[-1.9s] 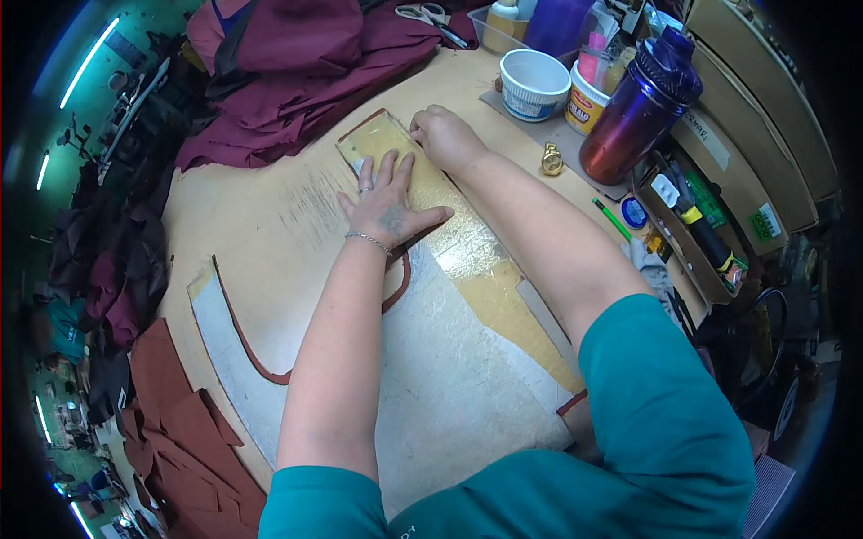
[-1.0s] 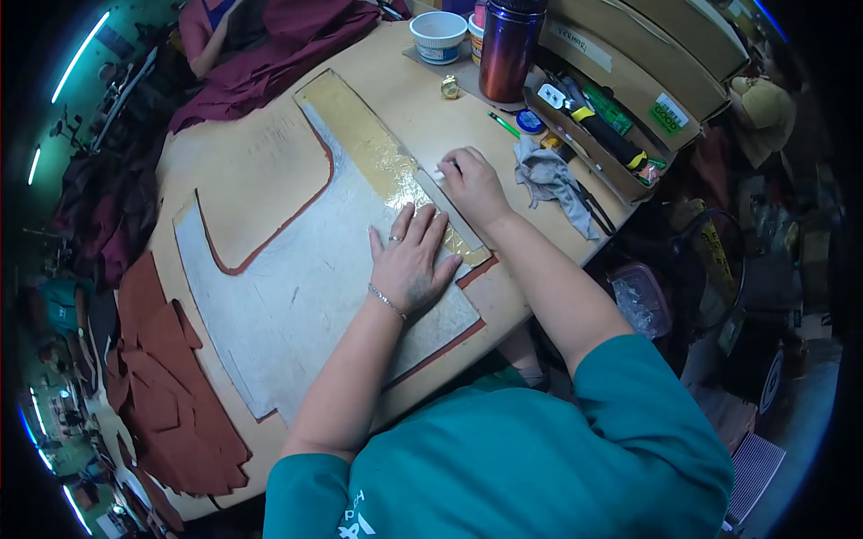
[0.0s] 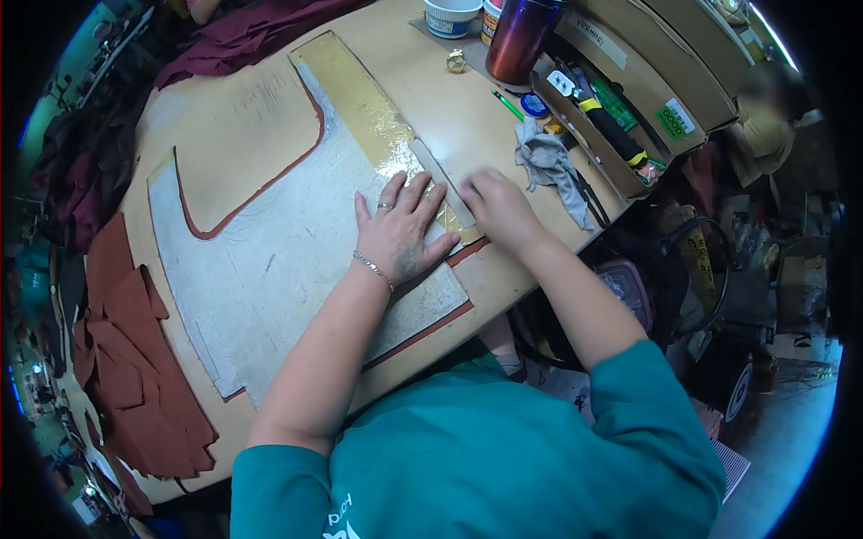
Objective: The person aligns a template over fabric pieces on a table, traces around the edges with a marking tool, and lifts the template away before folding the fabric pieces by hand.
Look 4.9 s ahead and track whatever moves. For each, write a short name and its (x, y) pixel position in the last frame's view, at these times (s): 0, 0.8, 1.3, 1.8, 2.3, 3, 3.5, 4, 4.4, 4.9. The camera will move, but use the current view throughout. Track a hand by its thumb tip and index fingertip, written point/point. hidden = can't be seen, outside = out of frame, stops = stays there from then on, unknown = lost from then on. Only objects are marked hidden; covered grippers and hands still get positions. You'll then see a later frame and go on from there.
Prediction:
gray U-shaped template with yellow tape: (297, 249) (297, 249) (297, 249) (297, 249) (297, 249) (295, 295) (272, 324) stops
short marking pencil: (478, 213) (503, 266) (461, 240) (513, 220) hidden hidden hidden hidden hidden hidden
left hand: (451, 239)/(437, 187) (441, 250)/(428, 201) (433, 281)/(418, 221) (312, 296)/(288, 265) (215, 352)/(204, 345) (186, 355)/(192, 346) (185, 388)/(181, 372) (187, 387)/(181, 371) (186, 388)/(180, 373) (181, 393)/(180, 376)
right hand: (463, 191)/(467, 189) (497, 266)/(498, 263) (461, 246)/(467, 241) (526, 196)/(517, 193) (476, 195)/(470, 191) (439, 225)/(457, 204) (423, 284)/(433, 233) (423, 285)/(433, 234) (424, 296)/(434, 232) (416, 313)/(436, 245)

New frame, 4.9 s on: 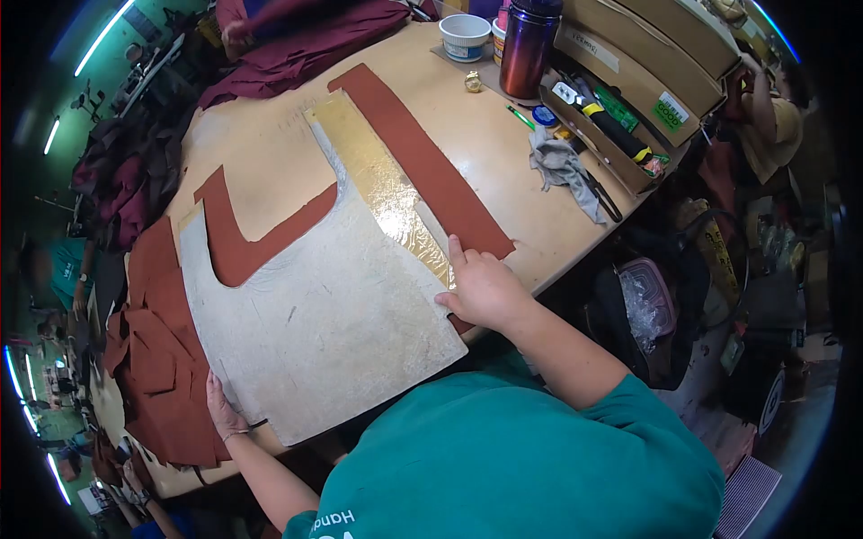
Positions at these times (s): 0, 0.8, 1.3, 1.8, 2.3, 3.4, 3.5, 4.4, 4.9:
gray U-shaped template with yellow tape: (310, 317) (355, 278) (347, 282) stops
rust-brown fabric piece: (276, 237) (276, 237) (241, 319) (193, 455) outside outside stops
rust-brown fabric piece: (154, 353) (154, 353) (154, 353) (154, 353) (154, 353) (157, 350) (161, 349) (196, 333) (216, 312)
left hand: (214, 378)/(215, 364) (248, 344)/(223, 352) (257, 346)/(243, 356) (155, 470)/(145, 458) outside (173, 371)/(165, 371) (161, 375)/(158, 377) (210, 328)/(183, 292) (196, 358)/(178, 366)
right hand: (443, 299)/(461, 239) (492, 184)/(503, 160) (435, 204)/(439, 192) (444, 192)/(450, 183) (449, 188)/(453, 179) (441, 198)/(446, 191) (440, 199)/(446, 192) (439, 201)/(444, 196) (394, 237)/(397, 225)

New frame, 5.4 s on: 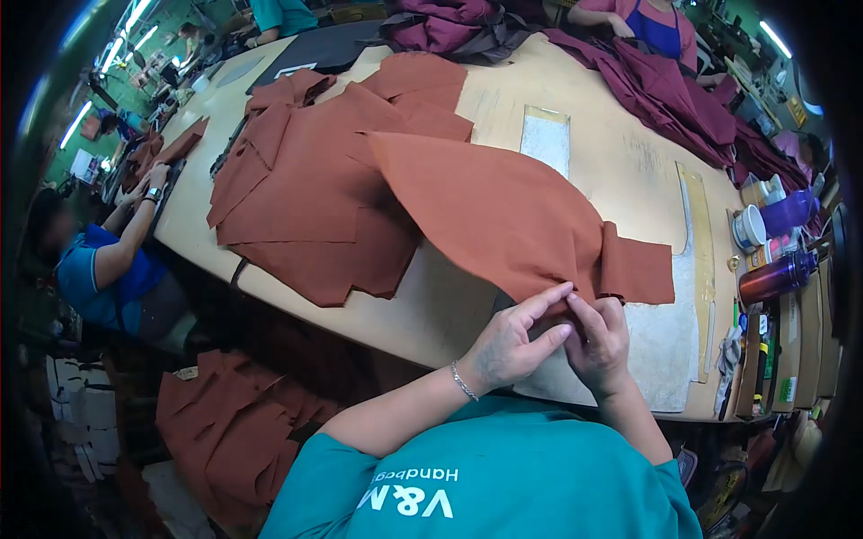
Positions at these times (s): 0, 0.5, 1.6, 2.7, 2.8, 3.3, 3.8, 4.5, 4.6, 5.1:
rust-brown fabric piece: (512, 222) (525, 242) (590, 347) (587, 304) (593, 308) (559, 297) (557, 297) (563, 301) (565, 305) (573, 298)
left hand: (562, 329)/(568, 286) (460, 274)/(482, 233) (470, 396)/(493, 385) (470, 345)/(500, 321) (478, 299)/(491, 264) (489, 127)/(464, 131) (476, 119)/(452, 89) (511, 262)/(501, 224) (511, 262)/(501, 224) (516, 244)/(506, 206)
right hand: (562, 325)/(574, 295) (584, 356)/(594, 340) (680, 423)/(680, 412) (639, 418)/(657, 395) (658, 405)/(674, 379) (663, 290)/(672, 287) (663, 289)/(671, 287) (655, 175)/(670, 186) (651, 184)/(660, 190) (726, 247)/(736, 244)

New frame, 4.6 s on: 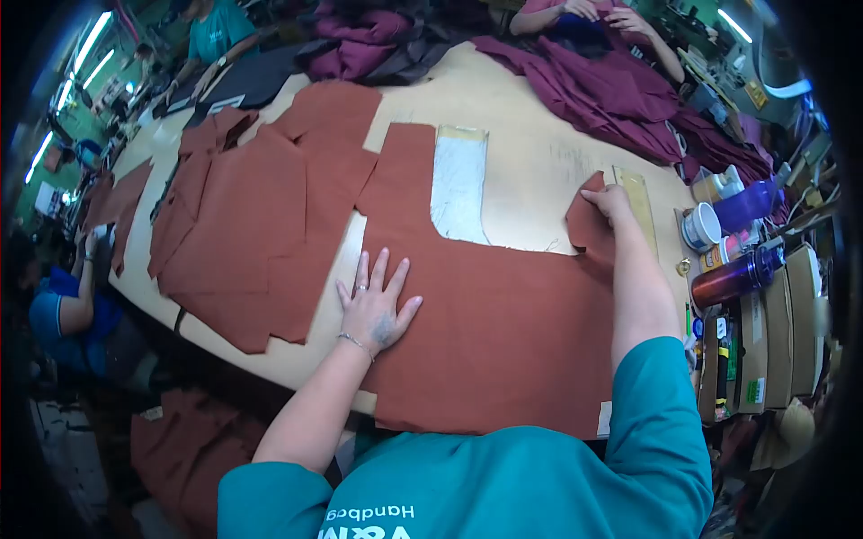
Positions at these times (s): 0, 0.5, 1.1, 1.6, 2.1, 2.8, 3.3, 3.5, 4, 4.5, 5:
gray U-shaped template with yellow tape: (461, 195) (461, 195) (461, 195) (461, 195) (461, 195) (648, 342) (719, 342) (726, 322) (747, 315) (754, 293) (762, 325)
rust-brown fabric piece: (492, 330) (497, 325) (497, 325) (497, 325) (497, 325) (497, 325) (505, 329) (508, 330) (515, 333) (527, 324) (504, 295)
left hand: (416, 303)/(404, 264) (421, 283)/(409, 244) unknown
right hand: (583, 194)/(594, 200) (673, 252)/(686, 247) (648, 334)/(652, 334) (669, 357)/(664, 341) (657, 354)/(651, 335) (665, 338)/(660, 331) (767, 376)/(771, 359) (769, 367)/(776, 353) (744, 392)/(751, 382) (743, 415)/(753, 405) (751, 465)/(763, 455)

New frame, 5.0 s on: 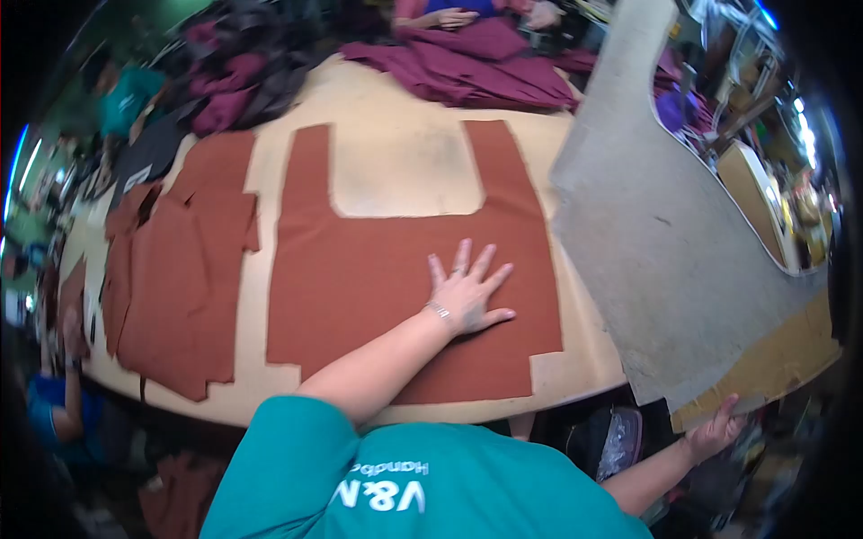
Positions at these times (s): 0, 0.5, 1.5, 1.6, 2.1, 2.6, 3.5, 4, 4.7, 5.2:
gray U-shaped template with yellow tape: (658, 249) (678, 268) (398, 323) (401, 313) (399, 317) (399, 312) (399, 306) (402, 313) (401, 299) (398, 294)
rust-brown fabric piece: (405, 290) (401, 224) stops
right hand: (734, 400)/(746, 384) (740, 433)/(751, 416) (551, 301)/(554, 292) (545, 287)/(553, 277) (539, 288)/(553, 267) (535, 290)/(551, 273) (535, 286)/(551, 269) (534, 287)/(549, 267) (551, 349)/(563, 326) (549, 308)/(557, 296)

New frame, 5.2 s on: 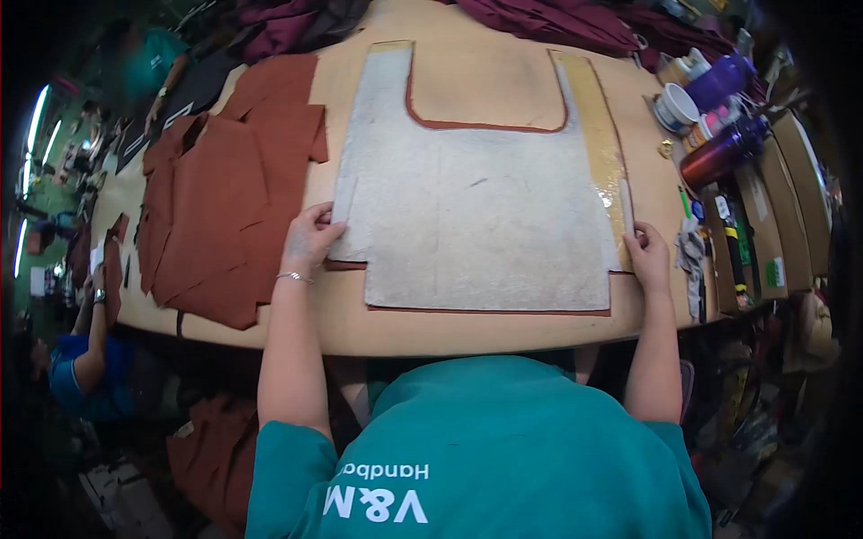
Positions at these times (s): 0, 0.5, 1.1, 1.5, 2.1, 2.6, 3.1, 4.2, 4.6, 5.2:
gray U-shaped template with yellow tape: (483, 205) (489, 206) (486, 206) (485, 205) (484, 207) (490, 208) (485, 205) (464, 204) (464, 204) (485, 210)
short marking pencil: hidden hidden hidden hidden hidden hidden hidden (639, 248) (516, 271) hidden
left hand: (344, 225)/(335, 207) (346, 225)/(337, 203) (342, 215)/(328, 210) (341, 212)/(333, 208) (346, 218)/(337, 203) (346, 220)/(335, 204) (350, 220)/(336, 202) (332, 241)/(329, 215) (333, 247)/(331, 219) (345, 205)/(332, 190)
right hand: (627, 237)/(634, 226) (621, 239)/(635, 227) (621, 240)/(635, 225) (622, 239)/(635, 225) (622, 240)/(636, 226) (621, 242)/(634, 228) (621, 241)/(634, 227) (641, 226)/(652, 211) (511, 272)/(507, 237) (628, 224)/(638, 222)

